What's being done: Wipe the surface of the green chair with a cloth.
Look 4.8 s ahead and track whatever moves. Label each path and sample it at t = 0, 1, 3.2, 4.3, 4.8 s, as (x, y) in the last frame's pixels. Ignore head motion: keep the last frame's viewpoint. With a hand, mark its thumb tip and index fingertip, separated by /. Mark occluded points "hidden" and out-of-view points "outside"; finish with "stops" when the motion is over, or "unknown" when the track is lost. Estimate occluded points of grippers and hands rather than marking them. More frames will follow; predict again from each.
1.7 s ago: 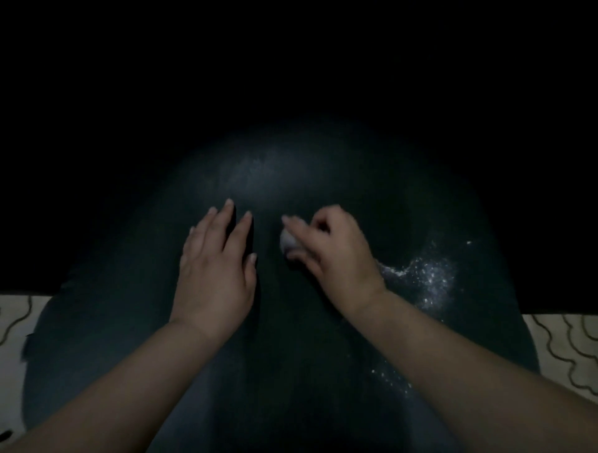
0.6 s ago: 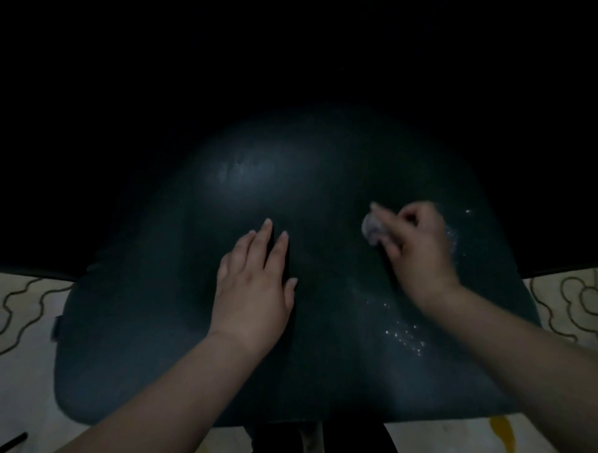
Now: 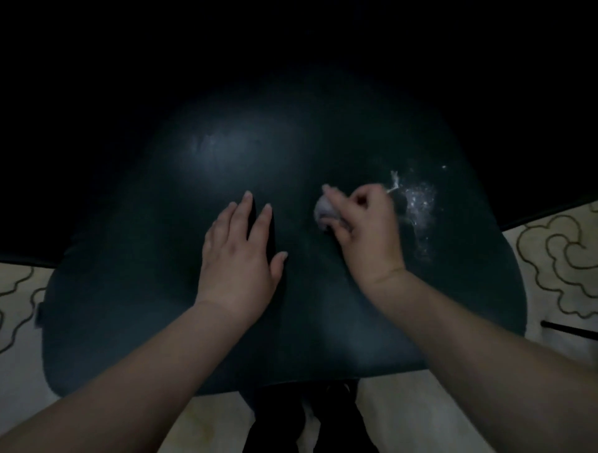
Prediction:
small gray cloth: (326, 211) (355, 288) (427, 189) (396, 128) (380, 171)
left hand: (284, 250)/(263, 203) (301, 256)/(286, 216) (312, 203)/(309, 170) (302, 209)/(299, 176) (299, 220)/(297, 184)
right hand: (329, 218)/(322, 194) (348, 308)/(343, 297) (428, 188)/(437, 164) (397, 134)/(405, 112) (384, 179)/(380, 151)

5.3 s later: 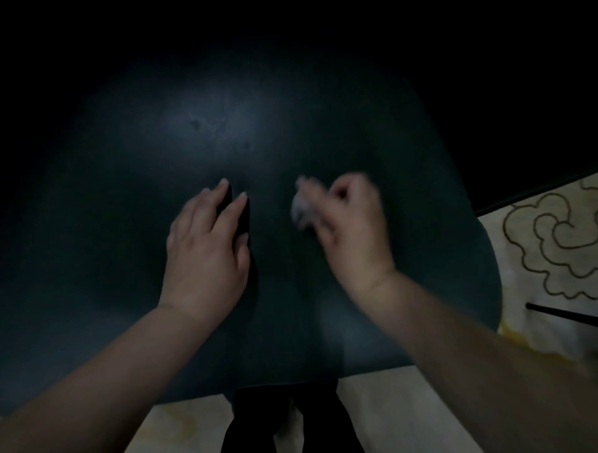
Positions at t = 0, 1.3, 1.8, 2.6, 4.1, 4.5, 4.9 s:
small gray cloth: (304, 209) (312, 99) (394, 108) (411, 91) (174, 81) (206, 245) (237, 165)
left hand: (240, 236)/(237, 196) (186, 166)/(177, 133) (207, 156)/(201, 125) (204, 163)/(200, 127) (126, 150)/(131, 121) (113, 242)/(117, 206) outside
right hand: (310, 211)/(299, 201) (312, 96)/(316, 91) (392, 108)/(413, 83) (411, 93)/(425, 70) (190, 89)/(169, 67) (224, 251)/(196, 232) (239, 166)/(221, 120)

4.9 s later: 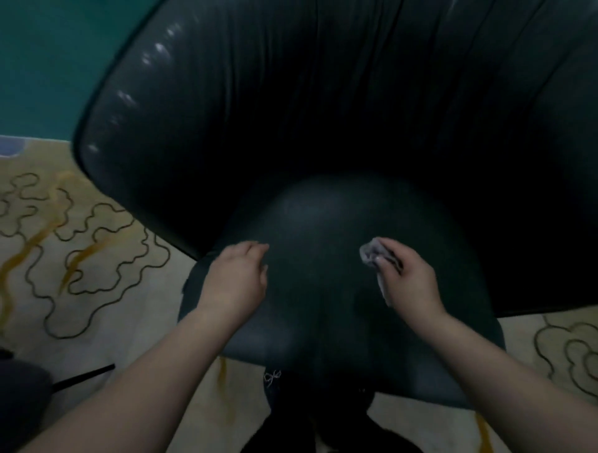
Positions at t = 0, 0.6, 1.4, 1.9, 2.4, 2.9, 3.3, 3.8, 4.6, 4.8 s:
small gray cloth: (377, 258) (310, 216) (183, 169) (128, 150) (132, 125) (171, 130) (170, 108) (146, 81) (175, 62) (197, 44)
left hand: (263, 264)/(264, 240) (113, 181)/(130, 158) (92, 90)/(112, 43) (106, 77)/(147, 5) (120, 93)/(155, 14) (121, 97)/(159, 16) (130, 84)/(167, 7) (136, 73)/(171, 3) (154, 52)/outside (171, 36)/outside
right hand: (377, 259)/(374, 239) (313, 200)/(315, 179) (194, 150)/(211, 136) (141, 138)/(169, 132) (124, 121)/(156, 108) (168, 124)/(195, 114) (167, 102)/(196, 91) (141, 77)/(173, 59) (172, 70)/(193, 34) (194, 46)/(215, 19)

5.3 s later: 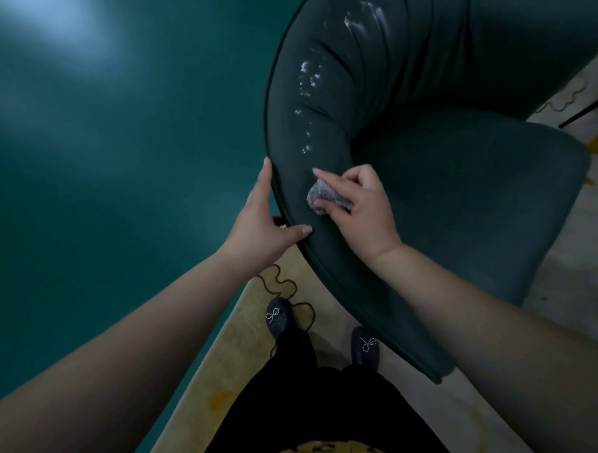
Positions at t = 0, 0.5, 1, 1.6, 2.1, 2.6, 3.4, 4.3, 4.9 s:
small gray cloth: (325, 195) (317, 178) (315, 175) (300, 92) (314, 52) (314, 63) (331, 35) (358, 26) (328, 29)
left hand: (315, 230)/(269, 154) (287, 204)/(259, 136) (289, 178)/(260, 111) (281, 153)/(260, 91) (285, 120)/(270, 61) (291, 74)/(287, 24) (292, 53)/(305, 4) (294, 33)/outside (315, 2)/outside
right hand: (319, 202)/(320, 167) (312, 188)/(315, 150) (309, 184)/(315, 144) (297, 101)/(299, 61) (309, 60)/(318, 23) (311, 70)/(324, 31) (321, 36)/(342, 10) (337, 26)/(370, 21) (318, 42)/(343, 4)

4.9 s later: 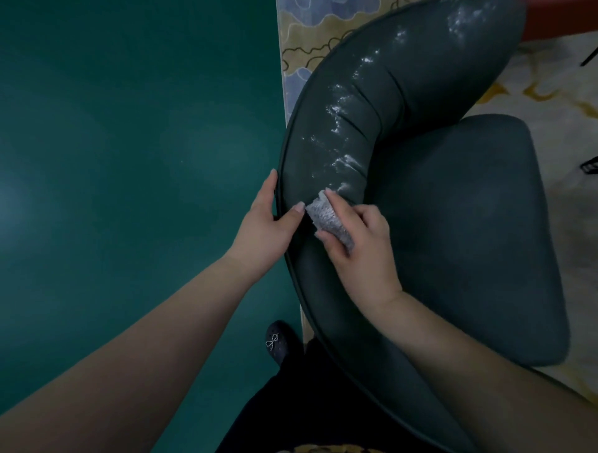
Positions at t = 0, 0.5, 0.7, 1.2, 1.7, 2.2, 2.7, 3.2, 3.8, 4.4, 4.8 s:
small gray cloth: (327, 217) (336, 189) (341, 161) (363, 205) (335, 174) (313, 143) (310, 109) (336, 143) (349, 171) (368, 153) (368, 146)
left hand: (301, 202)/(273, 167) (301, 187)/(277, 154) (301, 188)/(279, 153) (315, 192)/(281, 152) (301, 187)/(283, 154) (283, 183)/(286, 155) (285, 151)/(297, 135) (301, 107)/(305, 97) (311, 116)/(307, 85) (306, 117)/(306, 88) (305, 116)/(306, 87)
right hand: (322, 231)/(330, 190) (340, 202)/(338, 170) (344, 173)/(344, 144) (361, 215)/(361, 186) (331, 183)/(333, 154) (314, 149)/(311, 125) (306, 117)/(306, 91) (332, 154)/(341, 126) (343, 181)/(353, 153) (359, 157)/(364, 147) (358, 152)/(366, 140)

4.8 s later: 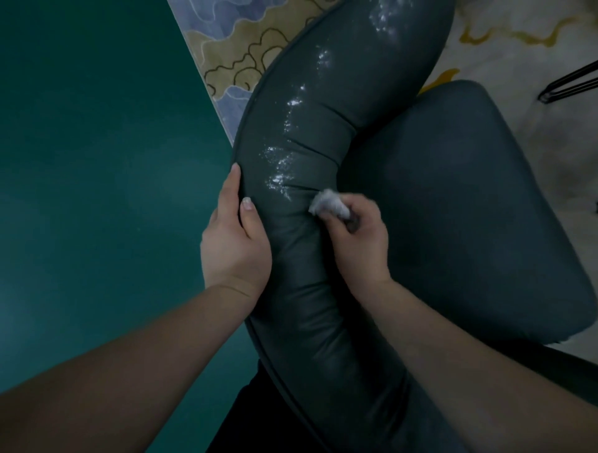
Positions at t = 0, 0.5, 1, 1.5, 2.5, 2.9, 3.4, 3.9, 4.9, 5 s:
small gray cloth: (332, 205) (296, 156) (278, 137) (263, 126) (305, 75) (300, 59) (318, 38) (328, 18) (381, 28) (381, 26)
left hand: (245, 202)/(234, 164) (241, 204)/(233, 166) (239, 205)/(233, 166) (236, 205)/(231, 169) (249, 130)/(241, 102) (248, 90)/(267, 91) (251, 75)/(277, 79) (282, 33)/(300, 42) (344, 15)/outside (350, 14)/outside
right hand: (323, 213)/(327, 203) (291, 162)/(297, 142) (272, 145)/(270, 118) (260, 133)/(256, 108) (298, 77)/(307, 55) (295, 60)/(302, 41) (308, 38)/(316, 20) (319, 18)/(325, 1) (372, 39)/(390, 7) (373, 34)/(389, 6)

